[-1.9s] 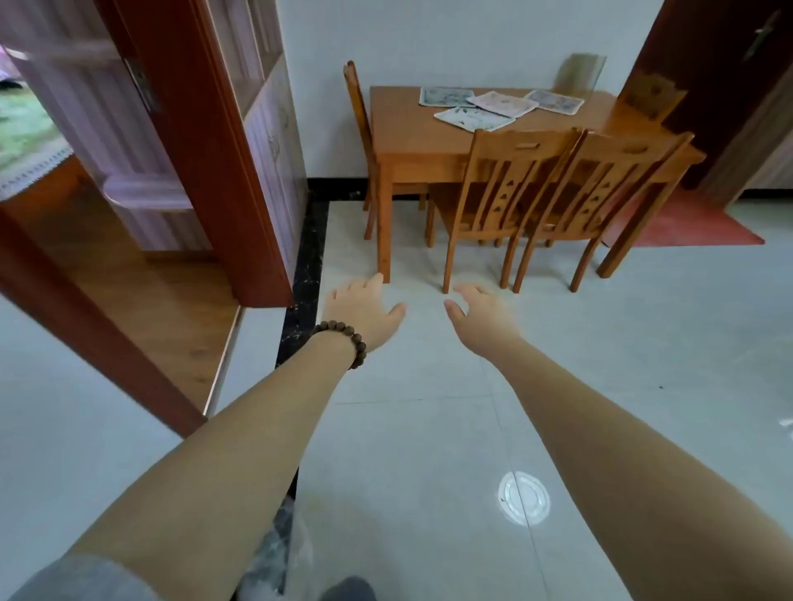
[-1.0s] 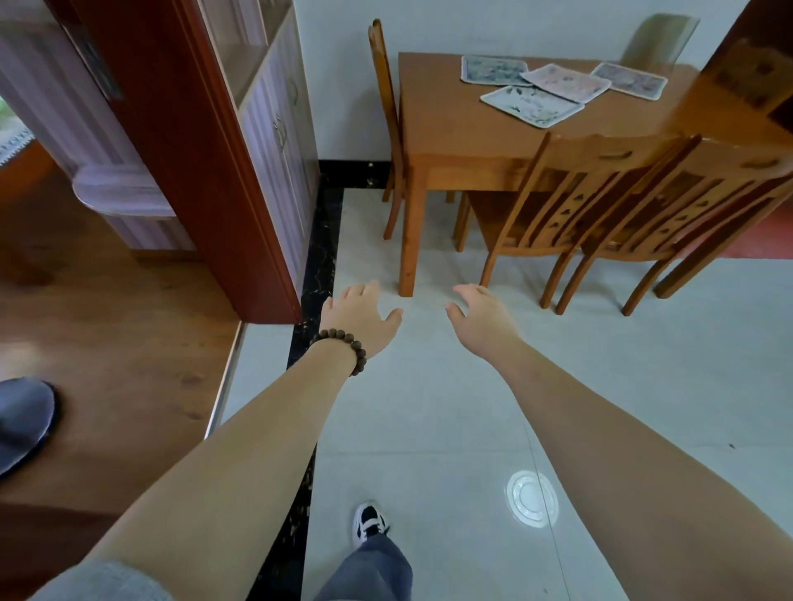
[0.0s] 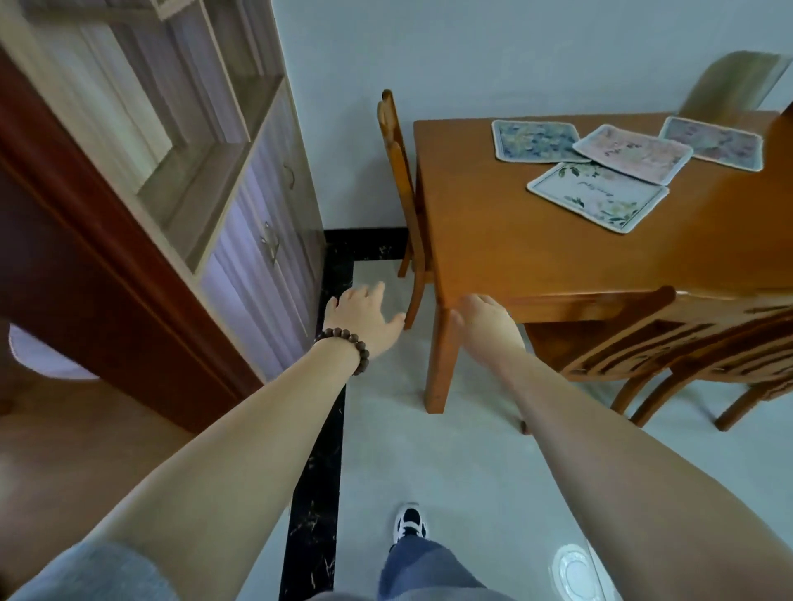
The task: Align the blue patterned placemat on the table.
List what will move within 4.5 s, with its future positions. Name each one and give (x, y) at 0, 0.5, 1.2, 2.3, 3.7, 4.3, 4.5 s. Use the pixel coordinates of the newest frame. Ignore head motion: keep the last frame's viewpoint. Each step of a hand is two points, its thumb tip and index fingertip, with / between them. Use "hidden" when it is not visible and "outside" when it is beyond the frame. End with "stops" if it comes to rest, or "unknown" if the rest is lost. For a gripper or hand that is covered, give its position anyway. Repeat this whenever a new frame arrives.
blue floral placemat: (538, 141) (538, 141) (538, 141) (538, 141) (518, 139) (482, 145) (474, 147)
left hand: (402, 309)/(380, 278) (425, 211)/(408, 189) (446, 135)/(447, 123) (488, 143)/(494, 132) (486, 152)/(497, 153) (448, 161)/(462, 162) (439, 162)/(453, 165)
right hand: (455, 309)/(462, 304) (458, 212)/(468, 209) (468, 151)/(482, 155) (506, 151)/(519, 154) (486, 151)/(490, 155) (452, 158)/(454, 161) (442, 160)/(447, 164)

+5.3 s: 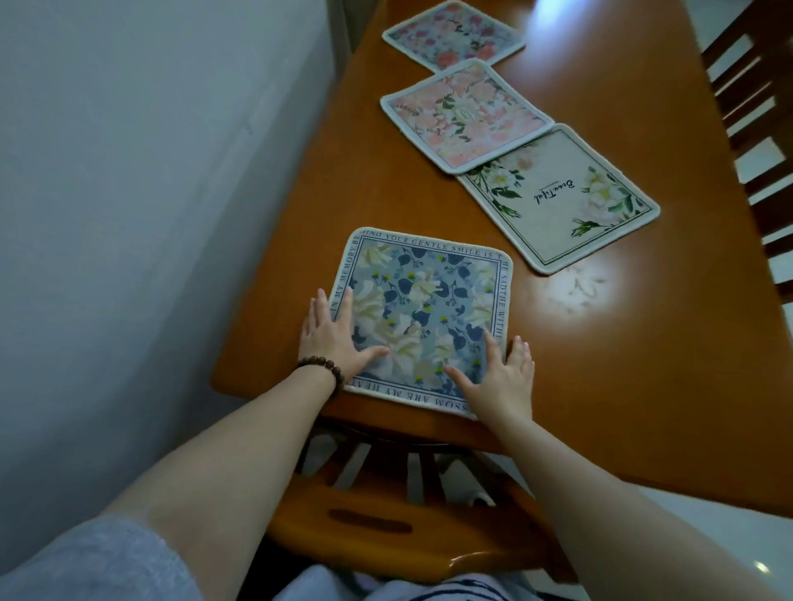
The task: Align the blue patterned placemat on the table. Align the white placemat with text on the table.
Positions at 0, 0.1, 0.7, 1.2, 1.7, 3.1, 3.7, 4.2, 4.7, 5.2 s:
blue floral placemat: (421, 317) (419, 316) (396, 304) (391, 304) (393, 305) (416, 320) (410, 337) stops
left hand: (389, 346)/(345, 285) (384, 349)/(346, 288) (367, 416)/(353, 342) (339, 385)/(329, 322) (346, 299)/(319, 249) (359, 401)/(334, 322) (352, 421)/(327, 335) (371, 402)/(336, 330) (499, 362)/(485, 316) (618, 399)/(601, 344)
right hand: (447, 364)/(489, 326) (440, 365)/(483, 330) (426, 301)/(451, 275) (429, 289)/(453, 262) (413, 360)/(459, 328) (427, 395)/(480, 343) (436, 439)/(479, 360) (431, 429)/(482, 362) (563, 398)/(615, 377) (691, 438)/(742, 423)

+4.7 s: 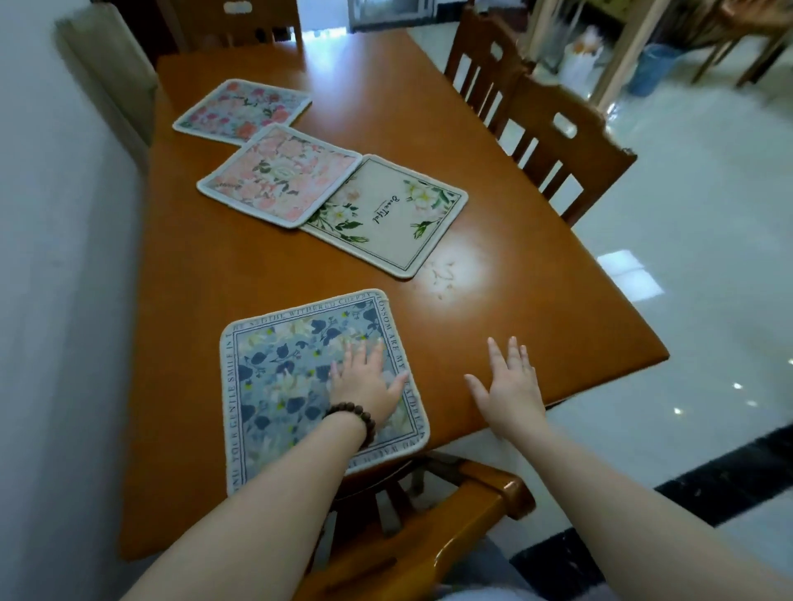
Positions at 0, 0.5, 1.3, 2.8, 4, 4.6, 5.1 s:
white placemat with text: (388, 212) (388, 212) (388, 212) (388, 212) (386, 208) (397, 204) (443, 187)
left hand: (405, 367)/(378, 334) (502, 347)/(473, 312) (605, 258)/(563, 243) (488, 174)/(460, 184) (437, 182)/(420, 194) (456, 185)/(442, 196) (504, 188)/(492, 199)
right hand: (466, 368)/(493, 332) (559, 349)/(582, 321) (641, 246)/(630, 224) (481, 155)/(455, 148) (435, 174)/(404, 181) (432, 173)/(422, 180) (490, 170)/(475, 177)

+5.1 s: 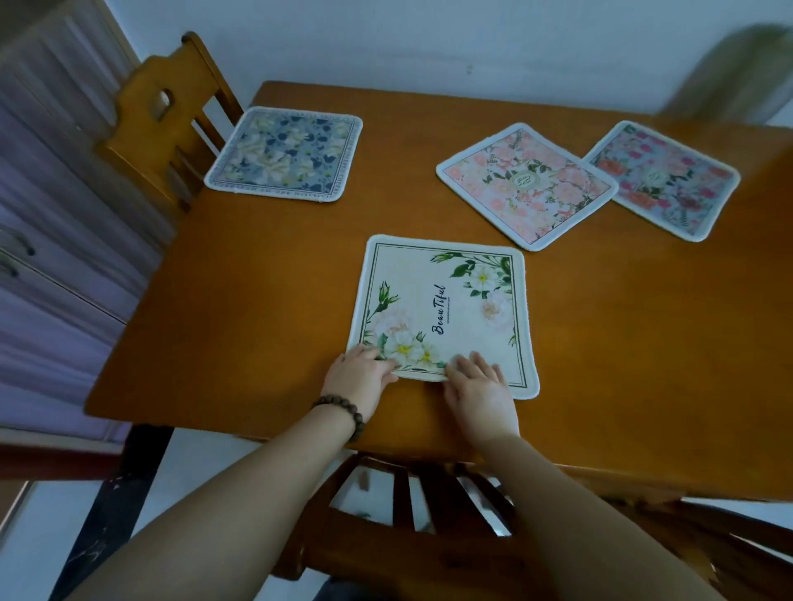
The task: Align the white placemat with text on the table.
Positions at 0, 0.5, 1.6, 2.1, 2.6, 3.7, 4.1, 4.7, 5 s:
white placemat with text: (444, 311) (438, 344) (440, 349) (438, 335) (452, 328) (453, 365) stops
left hand: (395, 369)/(397, 360) (380, 405)/(372, 381) (461, 429)/(389, 374) (405, 407)/(372, 336) (355, 346)/(371, 308) (385, 406)/(383, 354) (408, 464)/(373, 365) (403, 454)/(381, 361) (407, 442)/(375, 363)
right hand: (448, 381)/(449, 363) (427, 431)/(428, 390) (466, 317)/(467, 275) (490, 335)/(505, 296) (483, 380)/(525, 353) (522, 405)/(542, 371) (490, 484)/(532, 388) (496, 462)/(529, 380) (503, 463)/(536, 382)

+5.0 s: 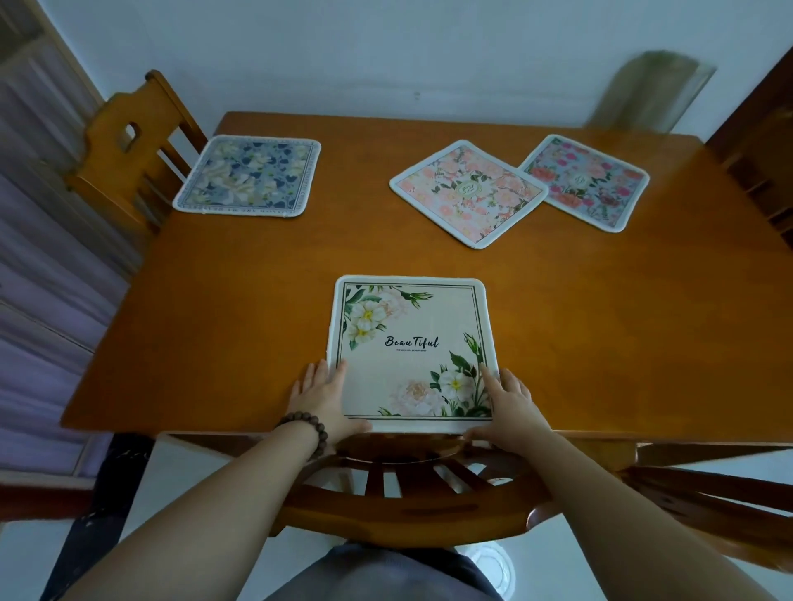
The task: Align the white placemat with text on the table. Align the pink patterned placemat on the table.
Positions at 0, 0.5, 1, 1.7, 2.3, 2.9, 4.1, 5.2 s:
pink floral placemat: (468, 191) (468, 191) (468, 191) (468, 191) (468, 191) (468, 191) (485, 188) (612, 303)
left hand: (374, 419)/(341, 353) (409, 364)/(388, 324) (523, 370)/(499, 324) (693, 397)/(640, 352) (638, 330)/(593, 295) (533, 255)/(491, 231) (507, 225)/(488, 216) (632, 361)/(605, 346)
right hand: (460, 431)/(484, 357) (508, 397)/(536, 354) (639, 413)/(671, 377) (755, 399)/(755, 359) (693, 332)/(691, 298) (563, 241)/(563, 217) (540, 214)/(536, 209) (676, 358)/(666, 351)

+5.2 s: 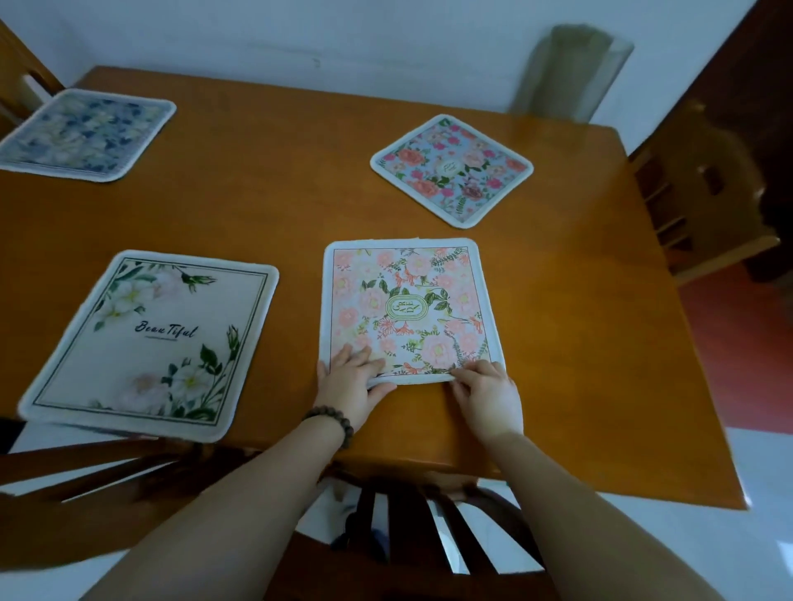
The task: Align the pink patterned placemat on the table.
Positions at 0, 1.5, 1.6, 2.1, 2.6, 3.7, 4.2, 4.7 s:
pink floral placemat: (406, 307) (432, 319) (433, 320) (431, 324) (424, 349) (428, 368) (427, 374) (426, 379)
left hand: (394, 376)/(385, 356) (382, 374)/(339, 320) (397, 384)/(347, 328) (408, 395)/(360, 344) (351, 369)/(342, 325) (368, 458)/(346, 374) (370, 464)/(346, 382) (437, 408)/(417, 351)
right hand: (452, 377)/(452, 368) (431, 367)/(473, 331) (450, 343)/(485, 306) (479, 321)/(500, 293) (464, 400)/(495, 372) (459, 467)/(503, 403) (461, 470)/(502, 412) (522, 442)/(560, 415)

